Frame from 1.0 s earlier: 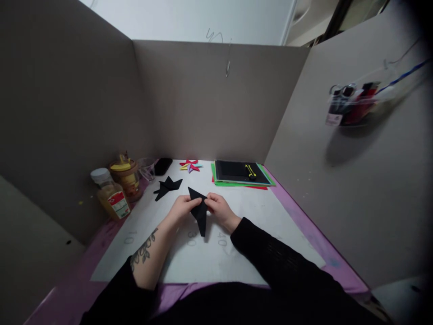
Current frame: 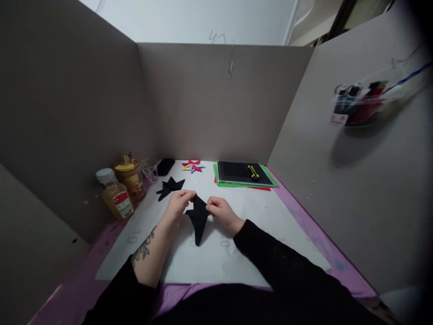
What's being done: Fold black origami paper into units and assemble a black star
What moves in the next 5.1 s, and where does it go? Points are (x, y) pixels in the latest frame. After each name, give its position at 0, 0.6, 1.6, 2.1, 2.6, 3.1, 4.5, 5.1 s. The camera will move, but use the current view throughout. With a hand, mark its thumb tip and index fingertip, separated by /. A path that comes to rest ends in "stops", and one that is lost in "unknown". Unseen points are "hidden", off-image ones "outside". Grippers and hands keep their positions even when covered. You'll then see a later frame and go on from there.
black folded origami unit: (199, 217) (200, 224) (195, 217) (200, 208) (200, 210) (196, 205) (198, 223) (203, 229)
left hand: (196, 193)/(195, 197) (206, 200)/(201, 206) (196, 193)/(195, 198) (205, 201)/(203, 199) (205, 200)/(203, 200) (199, 194)/(196, 193) (202, 203)/(200, 209) (203, 204)/(201, 208)

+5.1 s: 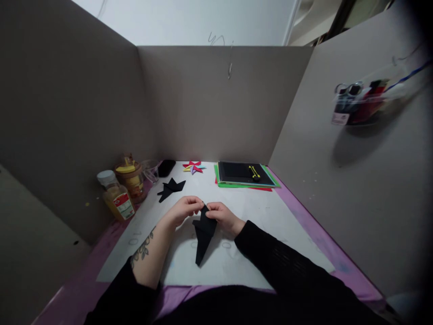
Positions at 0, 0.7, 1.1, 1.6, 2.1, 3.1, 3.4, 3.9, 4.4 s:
black folded origami unit: (204, 230) (207, 211) (216, 200) (222, 193) (212, 197) (212, 195) (203, 213) (196, 193) (192, 192)
left hand: (204, 205)/(202, 209) (206, 210)/(202, 214) (205, 210)/(204, 214) (202, 208)/(200, 213) (209, 209)/(205, 215) (205, 208)/(201, 189) (208, 204)/(205, 196) (198, 194)/(193, 195) (192, 190)/(186, 193)
right hand: (206, 215)/(211, 216) (213, 199)/(220, 203) (224, 190)/(230, 195) (230, 187)/(237, 192) (217, 191)/(220, 197) (215, 193)/(220, 199) (203, 210)/(210, 215) (202, 207)/(207, 215) (207, 201)/(215, 211)

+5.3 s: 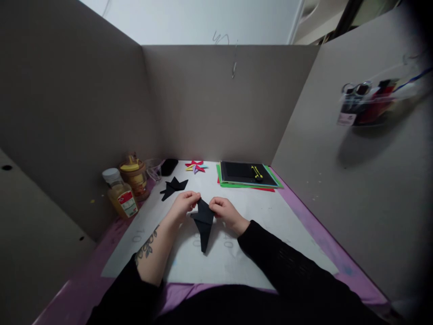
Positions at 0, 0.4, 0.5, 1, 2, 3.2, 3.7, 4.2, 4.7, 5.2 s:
black folded origami unit: (204, 221) (211, 229) (206, 221) (205, 215) (193, 194) (209, 197) (209, 198) (213, 193) (214, 195) (211, 197)
left hand: (202, 195)/(197, 203) (210, 202)/(204, 208) (204, 197)/(199, 203) (199, 189)/(196, 200) (191, 186)/(186, 192) (207, 200)/(205, 202) (207, 203)/(202, 207) (201, 200)/(198, 208) (177, 183)/(174, 181) (183, 191)/(177, 186)
right hand: (210, 208)/(212, 211) (209, 206)/(211, 210) (210, 207)/(212, 210) (207, 202)/(213, 208) (203, 211)/(206, 218) (214, 196)/(218, 199) (212, 198)/(216, 201) (218, 192)/(222, 197) (220, 192)/(224, 196) (217, 194)/(221, 199)

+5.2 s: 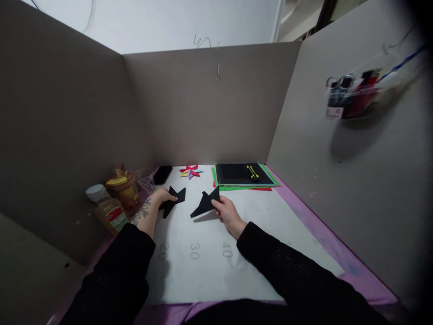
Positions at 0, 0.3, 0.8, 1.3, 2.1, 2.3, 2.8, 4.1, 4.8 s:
black folded origami unit: (206, 204) (207, 204) (209, 217) (207, 213) (201, 216) (197, 217) (212, 220) (196, 205) (193, 205)
partly assembled black origami star: (173, 198) (177, 192) (183, 201) (195, 209) (206, 204) (206, 205) (221, 189) (211, 196) (211, 197)
left hand: (178, 199)/(172, 194) (183, 192)/(180, 189) (187, 198)/(184, 196) (202, 208)/(199, 206) (201, 208)/(198, 207) (199, 205)/(198, 206) (210, 213)/(203, 214) (195, 203)/(192, 198) (191, 202)/(188, 198)
right hand: (212, 201)/(216, 205) (212, 200)/(214, 202) (213, 204)/(215, 198) (205, 209)/(208, 214) (210, 203)/(212, 205) (211, 202)/(215, 204) (226, 190)/(231, 193) (216, 198)/(219, 201) (216, 198)/(220, 202)

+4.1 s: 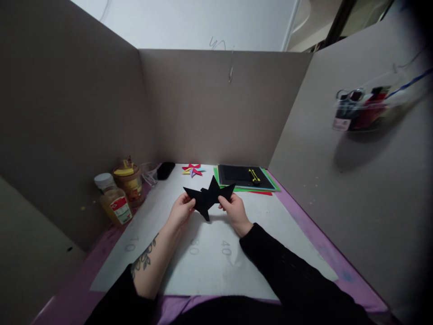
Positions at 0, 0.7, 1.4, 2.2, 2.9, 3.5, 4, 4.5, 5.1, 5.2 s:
right hand: (219, 196)/(222, 199) (220, 197)/(222, 200) (219, 197)/(222, 200) (218, 198)/(221, 201) (220, 196)/(223, 201) (214, 201)/(216, 205) (213, 202)/(216, 207) (212, 203)/(214, 205) (209, 208)/(208, 205) (209, 207)/(210, 207)

